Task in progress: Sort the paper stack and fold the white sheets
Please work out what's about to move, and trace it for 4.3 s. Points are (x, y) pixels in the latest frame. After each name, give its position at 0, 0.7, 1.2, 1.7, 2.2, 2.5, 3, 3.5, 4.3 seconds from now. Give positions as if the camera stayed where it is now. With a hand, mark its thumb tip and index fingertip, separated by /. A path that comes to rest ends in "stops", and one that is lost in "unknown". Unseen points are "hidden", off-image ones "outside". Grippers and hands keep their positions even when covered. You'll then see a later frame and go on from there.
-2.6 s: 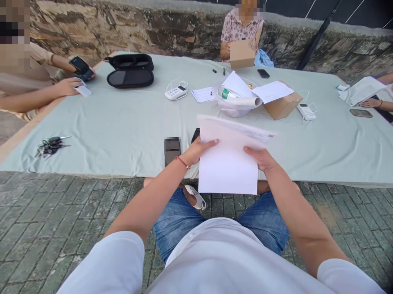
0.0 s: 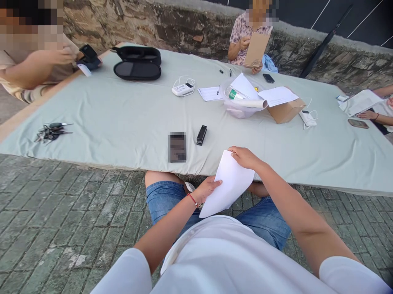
stack of white paper sheets: (230, 184) (227, 189) (224, 187) (223, 183) (223, 181) (224, 180) (228, 176) stops
left hand: (225, 181)/(227, 180) (223, 183)/(226, 182) (220, 182)/(223, 180) (212, 181)/(215, 181) (213, 178)/(214, 178) (213, 177)/(213, 177) (216, 175)/(217, 173) (217, 175)/(218, 175) (212, 176)/(216, 179)
right hand: (232, 153)/(227, 151) (228, 158)/(226, 161) (233, 158)/(232, 163) (237, 160)/(236, 165) (244, 159)/(243, 161) (244, 158)/(244, 161) (247, 156)/(244, 160) (247, 156)/(246, 161) (246, 158)/(242, 160)

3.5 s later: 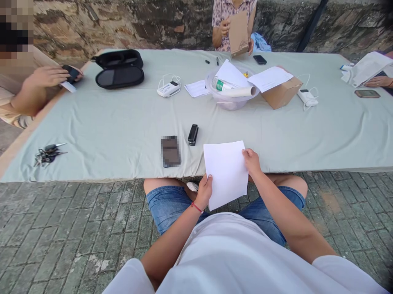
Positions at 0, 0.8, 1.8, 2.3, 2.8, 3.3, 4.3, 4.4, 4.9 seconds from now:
stack of white paper sheets: (226, 173) (225, 175) (232, 156) (231, 160) stops
left hand: (213, 174)/(215, 173) (210, 175)/(214, 177) (209, 140)/(212, 143) (213, 142)/(215, 142) (214, 145)/(214, 140) (214, 150)/(214, 138) (214, 148)/(216, 141) (215, 149)/(215, 142) (215, 151)/(217, 139)
right hand: (243, 150)/(243, 155) (242, 152)/(240, 154) (246, 145)/(241, 145) (245, 149)/(239, 148) stops

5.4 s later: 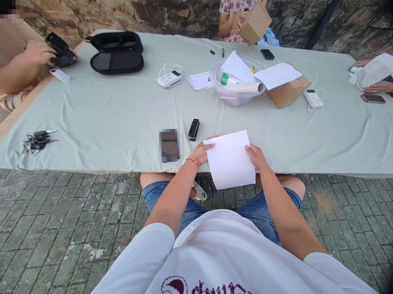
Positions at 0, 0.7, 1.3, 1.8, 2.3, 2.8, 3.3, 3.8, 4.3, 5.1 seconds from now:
left hand: (216, 145)/(218, 136) (214, 143)/(217, 137) (211, 140)/(211, 142) (210, 141)/(209, 144) (208, 139)/(207, 143) (206, 140)/(206, 142) (205, 140)/(206, 141) stops

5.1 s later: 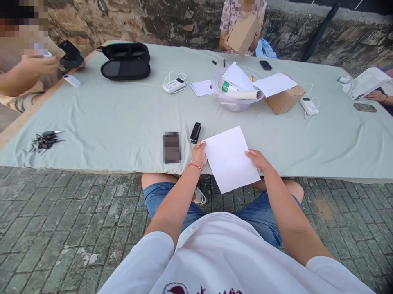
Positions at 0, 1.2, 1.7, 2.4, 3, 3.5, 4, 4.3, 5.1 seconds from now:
stack of white paper sheets: (232, 159) (231, 158) (229, 159) (219, 162) (218, 160) (216, 162) (216, 162) (217, 162) (227, 177)
left hand: (206, 140)/(205, 142) (203, 140)/(203, 141) (211, 158)/(212, 159) (200, 161)/(200, 161) (188, 154)/(187, 154) (184, 120)/(183, 121) (196, 120)/(195, 119) (195, 119)/(193, 119) (194, 181)/(202, 185)
right hand: (245, 152)/(241, 153) (245, 152)/(241, 152) (243, 154)/(240, 154) (231, 154)/(229, 155) (231, 154)/(229, 156) (229, 155)/(226, 157) (229, 155)/(227, 158) (229, 155)/(226, 157) (245, 172)/(240, 171)

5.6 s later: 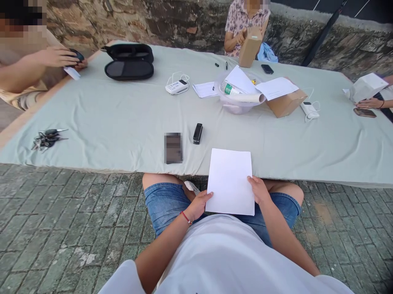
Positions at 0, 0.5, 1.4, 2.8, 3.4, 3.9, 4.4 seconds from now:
stack of white paper sheets: (231, 181) (228, 177) (230, 176) stops
left hand: (214, 192)/(217, 192) (216, 189)/(216, 189) (210, 190)/(212, 192) (213, 190)/(213, 184) (212, 188)/(212, 184) (211, 188)/(213, 186) (209, 187)/(209, 186)
right hand: (246, 176)/(244, 178) (246, 186)/(241, 186) (248, 184)/(245, 183) (251, 183)/(250, 182) stops

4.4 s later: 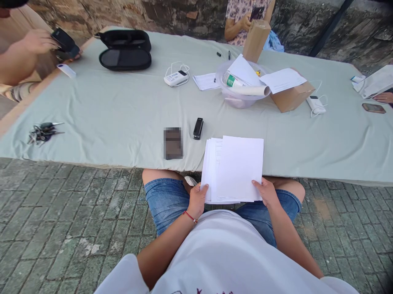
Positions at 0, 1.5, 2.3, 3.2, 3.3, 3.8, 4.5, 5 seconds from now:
stack of white paper sheets: (233, 170) (228, 171) (227, 172) (232, 182) (231, 186) (229, 190) (231, 171) (233, 171)
left hand: (210, 184)/(210, 182) (212, 185)/(210, 180) (216, 182)/(220, 180) (214, 174)/(219, 171) (211, 169)/(217, 166) (203, 154)/(212, 150) (213, 161)/(218, 152) (219, 163)/(221, 155)
right hand: (253, 181)/(252, 177) (252, 180)/(252, 182) (246, 180)/(241, 177) (251, 192)/(246, 187) (252, 193)/(246, 188) (252, 196)/(246, 191) (253, 183)/(250, 174) (247, 173)/(243, 170)

